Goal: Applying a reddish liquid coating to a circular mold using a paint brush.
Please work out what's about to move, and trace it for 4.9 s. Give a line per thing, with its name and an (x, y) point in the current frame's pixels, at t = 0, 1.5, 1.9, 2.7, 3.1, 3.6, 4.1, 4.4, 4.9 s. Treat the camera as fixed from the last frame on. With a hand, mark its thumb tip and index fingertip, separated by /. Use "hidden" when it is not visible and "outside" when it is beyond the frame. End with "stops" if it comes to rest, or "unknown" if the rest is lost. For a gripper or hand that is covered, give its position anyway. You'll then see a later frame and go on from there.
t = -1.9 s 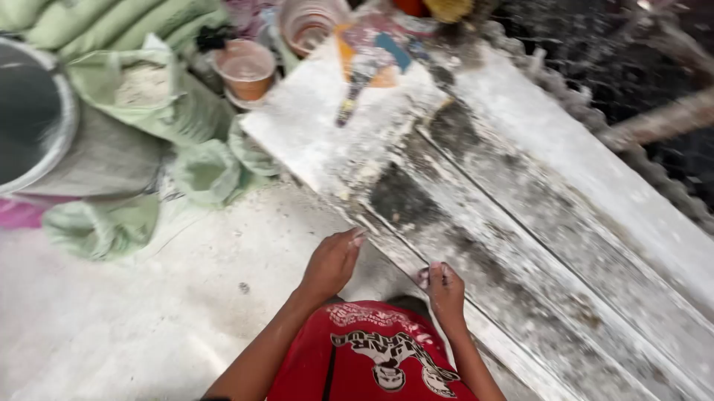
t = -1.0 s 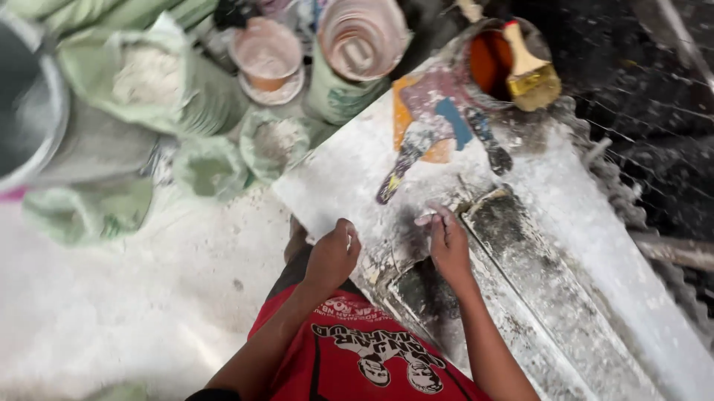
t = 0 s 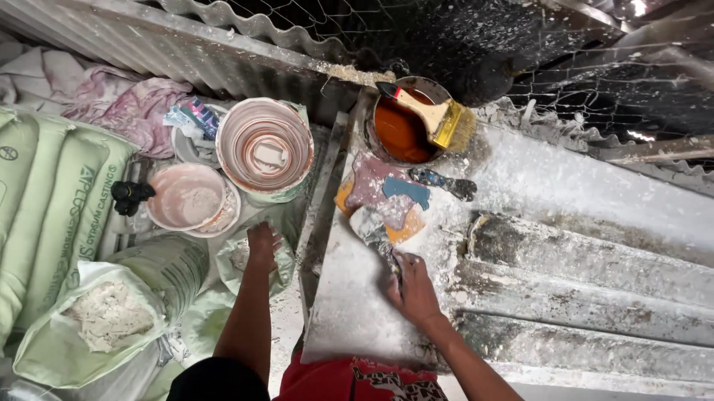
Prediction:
orange plastic bucket coated with plaster: (264, 146) (380, 321) (364, 333) (351, 329) (346, 324) (353, 318) (362, 348) (357, 346) (356, 345)
putty knife with purple and yellow handle: (378, 241) (449, 381) stops
small grey plastic scoop: (268, 154) (344, 266) (451, 229) hidden hidden hidden hidden hidden hidden
left hand: (265, 221)/(259, 225) (337, 390)/(340, 377) outside (335, 275)/(316, 249) (333, 317)/(316, 272) (336, 261)/(322, 226) (363, 334)/(368, 306) (344, 324)/(345, 290) (317, 291)/(324, 274)
right hand: (393, 278)/(396, 250) (355, 328)/(377, 287) (470, 317)/(503, 261) (398, 309)/(409, 269) (392, 280)/(384, 243) (360, 259)/(349, 214) (380, 292)/(350, 279) (362, 294)/(352, 291) (391, 295)/(399, 239)

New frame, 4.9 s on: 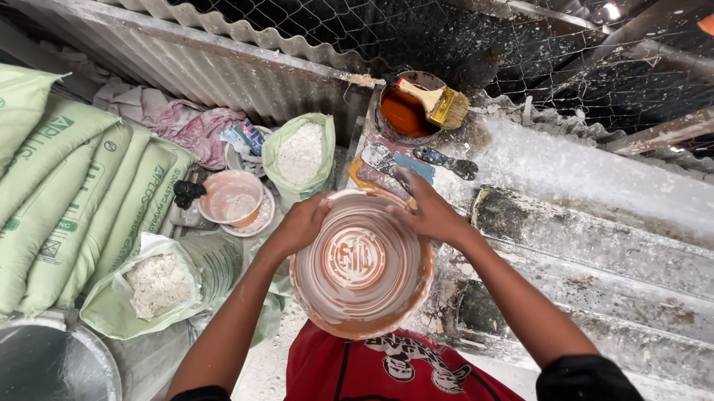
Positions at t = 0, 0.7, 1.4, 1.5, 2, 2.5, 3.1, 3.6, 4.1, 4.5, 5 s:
orange plastic bucket coated with plaster: (361, 263) (359, 260) (366, 248) (364, 251) (364, 245) (349, 236) (344, 234) (361, 227) (342, 214) (326, 214) (330, 231)
putty knife with purple and yellow handle: (387, 165) (387, 165) (386, 160) (415, 151) (360, 213) hidden hidden hidden (378, 246) (376, 249) hidden
left hand: (326, 203)/(335, 199) (346, 226)/(342, 194) (328, 212)/(281, 184) (322, 216)/(283, 189) (367, 236)/(358, 232) (354, 242)/(352, 240) (378, 254)/(372, 251) (370, 248)/(360, 250) (380, 269)/(370, 267) (376, 266)/(369, 276) (332, 253)/(326, 258)
right hand: (390, 214)/(397, 169) (396, 211)/(396, 179) (405, 179)/(408, 162) (423, 168)/(423, 153) (423, 205)/(425, 185) (406, 196)/(402, 190) (398, 183)/(391, 173) (406, 179)/(393, 167) (384, 174)/(374, 162) (347, 169)/(340, 158) (338, 183)/(333, 167)

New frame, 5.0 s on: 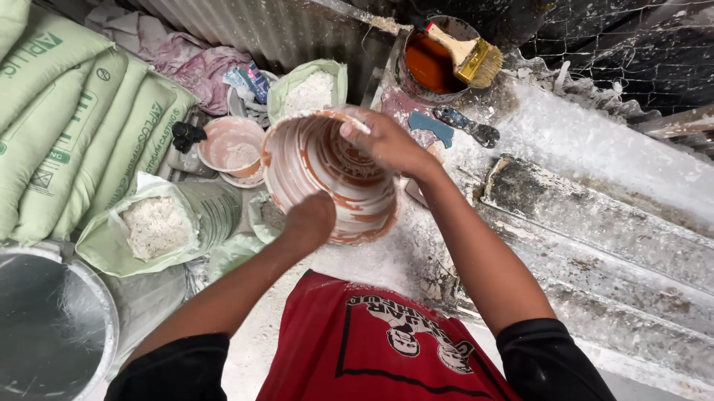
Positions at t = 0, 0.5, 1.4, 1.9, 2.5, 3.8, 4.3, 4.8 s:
orange plastic bucket coated with plaster: (331, 176) (338, 176) (345, 196) (345, 194) (343, 198) (354, 222) (353, 232) (341, 248)
putty knife with purple and yellow handle: hidden hidden hidden hidden hidden (355, 165) (395, 221) (384, 209)
left hand: (328, 205)/(322, 211) (313, 194)/(308, 185) (405, 235)/(404, 233) (397, 246)/(401, 249) (323, 247)/(326, 251) (350, 191)/(349, 188) (391, 231)/(385, 234) (376, 230)/(376, 233)
right hand: (344, 125)/(340, 109) (345, 140)/(338, 129) (295, 213)/(280, 201) (290, 212)/(280, 202) (290, 224)/(281, 215) (401, 154)/(387, 145) (383, 146)/(370, 146) (357, 141)/(348, 165)

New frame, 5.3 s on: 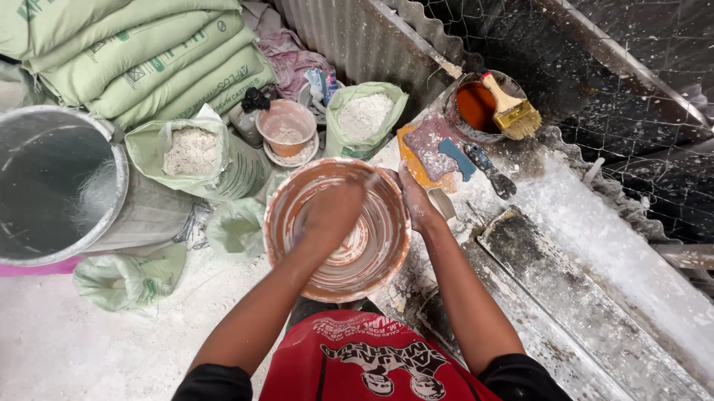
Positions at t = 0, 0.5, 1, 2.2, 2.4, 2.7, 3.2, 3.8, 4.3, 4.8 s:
orange plastic bucket coated with plaster: (337, 229) (346, 241) (350, 217) (348, 202) (343, 206) (336, 214) stops
putty knife with purple and yellow handle: (364, 182) (387, 240) hidden (334, 278) (383, 283) (385, 279) (349, 259) hidden hidden hidden
left hand: (353, 198)/(348, 208) (379, 247)/(374, 244) (381, 209)/(377, 213) (354, 229)/(349, 240) (401, 236)/(396, 244) (390, 233)/(385, 231) (362, 221)/(362, 220) (365, 215)/(356, 218) (328, 221)/(328, 229) (346, 247)/(347, 249)
right hand: (410, 160)/(380, 169) (400, 184)/(389, 179) (379, 174)/(367, 163) (357, 152)/(350, 146) (345, 154)/(336, 151) (330, 168)/(323, 165) (322, 172)/(314, 168) (304, 181)/(303, 176) (315, 171)/(310, 171) (315, 169)/(313, 169)

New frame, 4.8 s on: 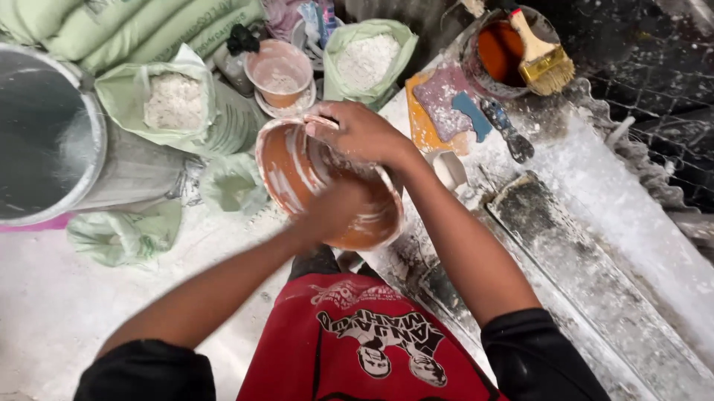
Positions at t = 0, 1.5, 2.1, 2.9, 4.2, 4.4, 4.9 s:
orange plastic bucket coated with plaster: (330, 182) (353, 182) (360, 192) (359, 191) (367, 197) (368, 187) (393, 169)
putty knife with purple and yellow handle: hidden hidden hidden hidden (365, 260) (370, 252) (382, 230)
left hand: (347, 212)/(349, 214) (375, 238)/(368, 240) (393, 251)/(384, 252) (377, 241)/(376, 249) (380, 246)/(378, 251) (325, 182)/(327, 171) (390, 204)/(392, 203)
right hand: (311, 128)/(308, 127) (293, 195)/(288, 186) (294, 179)/(295, 177) (294, 164)/(300, 163) (313, 148)/(316, 149) (357, 117)/(354, 113) (431, 190)/(494, 177)

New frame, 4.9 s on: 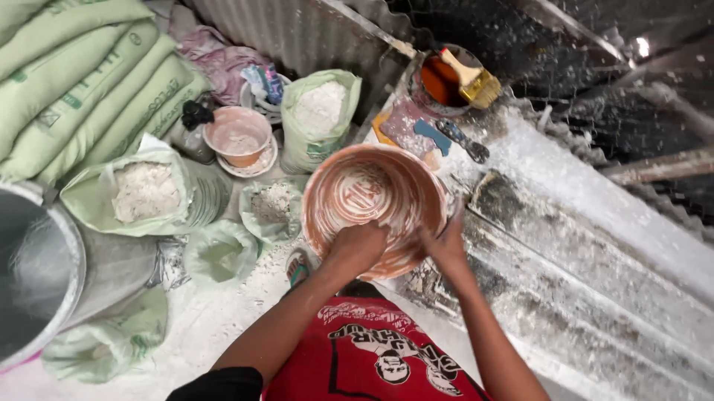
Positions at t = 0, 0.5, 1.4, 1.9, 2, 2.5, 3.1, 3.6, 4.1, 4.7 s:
orange plastic bucket coated with plaster: (374, 211) (378, 221) (377, 223) (368, 219) (369, 219) (365, 215) (347, 208) (348, 208) (348, 204) (347, 197)
putty knife with purple and yellow handle: (379, 266) (384, 241) (367, 287) (383, 262) (374, 278) hidden hidden hidden hidden (267, 197)
left hand: (379, 240)/(379, 238) (389, 207)/(385, 216) (382, 265)/(377, 264) (381, 246)/(376, 243) (387, 259)/(390, 253) (383, 243)/(376, 242) (363, 239)/(357, 242) (331, 241)/(327, 244) (338, 250)/(337, 244) (336, 197)/(322, 194)
right hand: (414, 220)/(461, 191) (417, 201)/(406, 184) (386, 187)/(378, 173) (385, 187)/(379, 172) (377, 188)/(373, 170) (371, 180)/(367, 164) (361, 181)/(358, 160) (348, 190)/(326, 173) (323, 190)/(301, 177) (328, 175)/(307, 162)

